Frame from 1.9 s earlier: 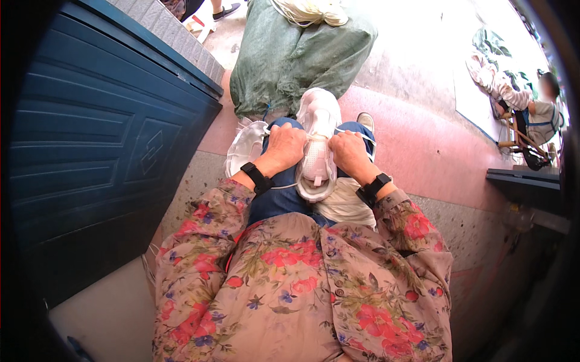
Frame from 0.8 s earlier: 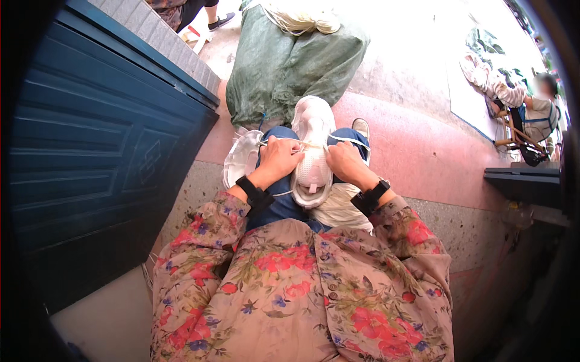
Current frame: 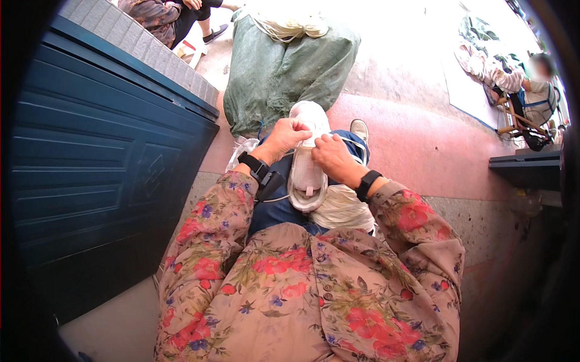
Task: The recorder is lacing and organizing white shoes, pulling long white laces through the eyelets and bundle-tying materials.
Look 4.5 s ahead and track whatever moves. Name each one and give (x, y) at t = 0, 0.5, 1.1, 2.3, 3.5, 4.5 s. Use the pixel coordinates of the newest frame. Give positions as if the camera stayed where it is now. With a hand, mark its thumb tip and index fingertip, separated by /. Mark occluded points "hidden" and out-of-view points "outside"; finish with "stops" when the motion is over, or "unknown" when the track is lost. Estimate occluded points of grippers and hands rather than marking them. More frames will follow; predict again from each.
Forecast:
white and pink sneaker: (308, 156) (306, 156) (303, 144) (306, 158) stops
white shoelace: (311, 145) (375, 143) (299, 147) hidden (308, 153) (310, 151)
left hand: (310, 134)/(308, 134) (304, 135)/(304, 133) (296, 157)/(298, 151) (276, 127)/(281, 133) (287, 161)/(286, 164) (295, 164)/(291, 161)

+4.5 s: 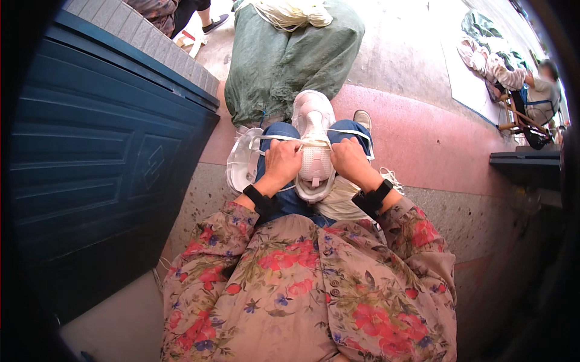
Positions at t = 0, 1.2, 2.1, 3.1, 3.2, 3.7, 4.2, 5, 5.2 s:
white shoelace: (315, 140) (391, 131) (312, 146) (312, 146) (312, 146) (315, 142) (318, 147) (323, 147) (317, 145)
left hand: (301, 153)/(297, 150) (338, 136)/(334, 135) (371, 155)/(372, 160) (372, 194)/(381, 168) (372, 192)/(382, 167) (303, 155)/(301, 148) stops
right hand: (333, 154)/(338, 155) (528, 85)/(524, 74) (371, 73)/(374, 71) (344, 104)/(345, 104) (341, 105)/(343, 106) (328, 145)/(330, 145) (324, 158)/(333, 153) (336, 150)/(340, 154) (324, 157)/(325, 152)

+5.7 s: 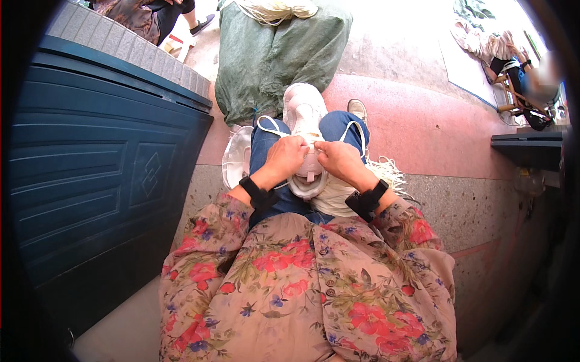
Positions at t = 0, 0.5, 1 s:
left hand: (304, 149)/(303, 148) (307, 147)/(308, 132) (296, 77)/(299, 84)
right hand: (323, 155)/(321, 152) (319, 148)/(323, 150) (337, 129)/(335, 133)

